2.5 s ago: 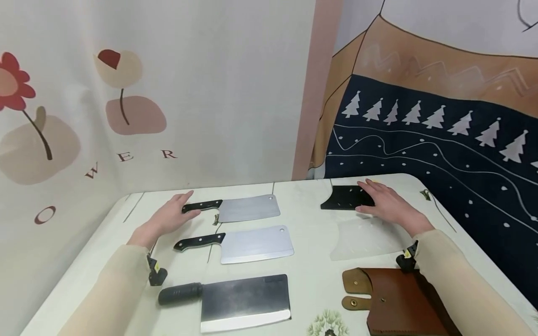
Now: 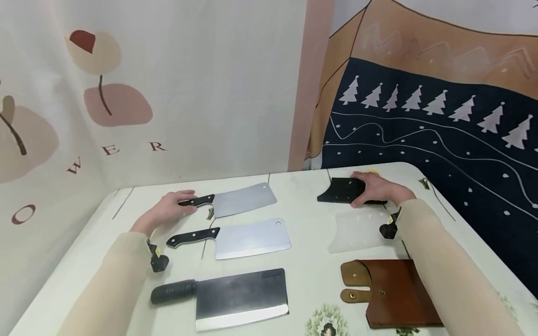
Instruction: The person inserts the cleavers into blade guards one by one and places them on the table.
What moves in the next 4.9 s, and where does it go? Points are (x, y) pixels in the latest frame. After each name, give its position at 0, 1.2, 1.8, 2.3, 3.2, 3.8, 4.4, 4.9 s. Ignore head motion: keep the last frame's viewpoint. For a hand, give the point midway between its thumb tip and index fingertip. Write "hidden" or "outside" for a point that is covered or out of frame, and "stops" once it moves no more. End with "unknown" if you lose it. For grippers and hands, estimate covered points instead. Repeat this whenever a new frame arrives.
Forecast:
steel cleaver with riveted black handle: (229, 201) (239, 198) (247, 197) (249, 196) (252, 194) (252, 194) (253, 199) (257, 210)
black plastic blade guard: (348, 190) (342, 192) (338, 204) (333, 207) (333, 203) (333, 200) (336, 202) (339, 203)
left hand: (188, 202) (197, 201) (206, 200) (206, 201) (210, 200) (211, 201) (211, 207) (212, 213)
right hand: (344, 191) (337, 193) (333, 203) (327, 205) (328, 202) (328, 201) (331, 200) (334, 202)

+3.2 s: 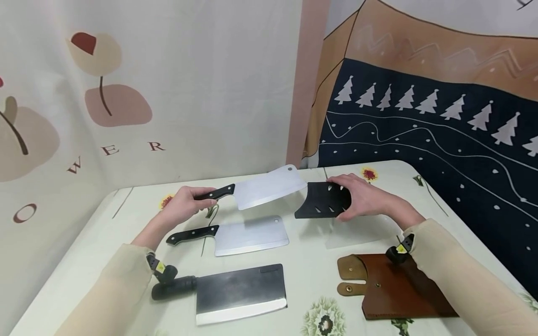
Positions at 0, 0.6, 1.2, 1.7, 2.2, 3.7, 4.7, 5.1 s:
steel cleaver with riveted black handle: (250, 192) (250, 192) (251, 197) (255, 207) (255, 214) (263, 207) (276, 201) (279, 198)
black plastic blade guard: (329, 200) (329, 197) (332, 198) (335, 200) (334, 209) (324, 203) (313, 201) (305, 199)
left hand: (209, 199) (210, 200) (210, 205) (210, 211) (212, 214) (221, 206) (240, 202) (246, 200)
right hand: (325, 200) (324, 198) (327, 197) (330, 199) (328, 208) (321, 200) (310, 199) (303, 197)

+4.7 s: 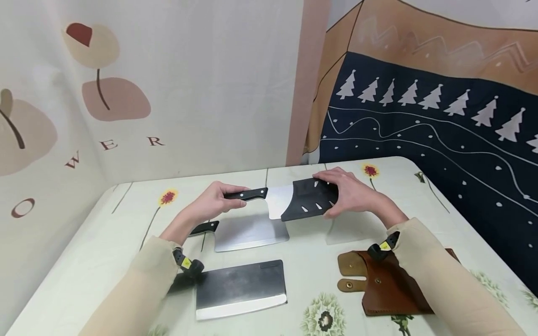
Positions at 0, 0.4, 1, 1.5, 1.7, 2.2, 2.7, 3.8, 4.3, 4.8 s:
steel cleaver with riveted black handle: (277, 198) (280, 194) (274, 183) (267, 181) stops
black plastic blade guard: (314, 198) (306, 196) (297, 184) (288, 183) (289, 182) (290, 183) (298, 183) stops
steel cleaver with riveted black handle: (232, 232) (232, 232) (232, 232) (232, 232) (232, 232) (232, 232) (232, 232) (231, 232) (230, 231) (247, 215)
left hand: (240, 199) (247, 197) (234, 186) (227, 184) (228, 183) (218, 178) (207, 183) (191, 228) (191, 230) (205, 219)
right hand: (311, 196) (304, 194) (295, 184) (287, 184) (286, 183) (298, 180) (328, 181) (353, 223) (354, 221) (345, 216)

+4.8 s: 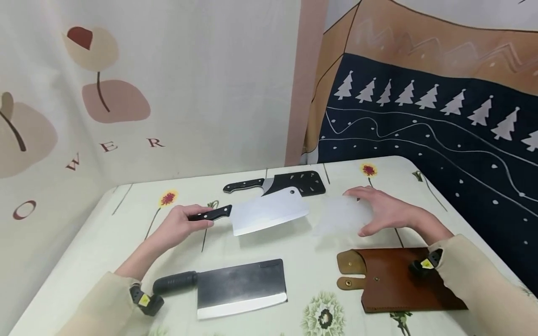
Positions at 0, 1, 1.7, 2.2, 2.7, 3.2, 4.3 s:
steel cleaver with riveted black handle: (247, 215) (247, 211) (247, 209) (251, 218) (250, 227) (268, 223) (274, 216)
translucent white blade guard: (347, 216) (334, 217) (330, 209) (332, 208) (329, 215) (309, 222) (302, 218)
left hand: (205, 219) (206, 218) (206, 221) (208, 223) (208, 230) (231, 226) (243, 219)
right hand: (344, 215) (330, 216) (328, 207) (332, 206) (327, 214) (311, 216) (302, 214)

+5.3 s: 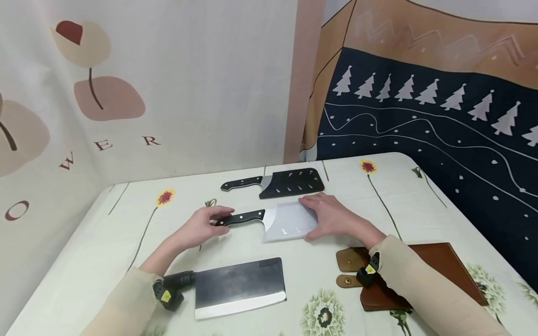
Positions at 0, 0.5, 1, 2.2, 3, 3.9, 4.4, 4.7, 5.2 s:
large dark-bladed cleaver: (220, 285) (220, 285) (220, 285) (221, 284) (220, 284) (228, 266) (240, 249) (245, 255) (250, 266)
brown leather sheath: (389, 289) (389, 289) (389, 289) (415, 283) (417, 281) (400, 268) (377, 263) (369, 258) (366, 260)
left hand: (224, 221) (196, 226) (183, 255) (171, 286) (186, 284) (189, 268) (204, 254) (209, 258) (213, 266)
right hand: (295, 218) (317, 219) (375, 253) (396, 283) (389, 275) (378, 265) (353, 259) (348, 258) (347, 260)

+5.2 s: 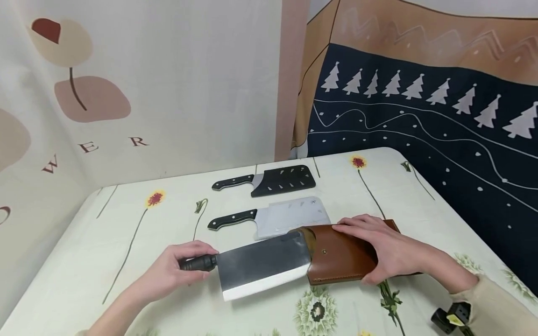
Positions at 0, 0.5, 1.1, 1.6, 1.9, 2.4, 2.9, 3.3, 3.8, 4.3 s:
large dark-bladed cleaver: (242, 265) (253, 268) (271, 265) (277, 264) (281, 258) (281, 253) (278, 249) (275, 250) (267, 262) (262, 268)
brown leather sheath: (351, 252) (348, 256) (344, 261) (340, 262) (329, 263) (322, 259) (316, 257) (312, 260) (302, 275) (299, 278)
left hand: (205, 266) (222, 266) (243, 264) (251, 262) (259, 259) (264, 253) (264, 250) (265, 250) (256, 265) (251, 272)
right hand: (339, 255) (336, 258) (332, 265) (330, 264) (319, 265) (312, 262) (306, 259) (302, 262) (292, 277) (287, 281)

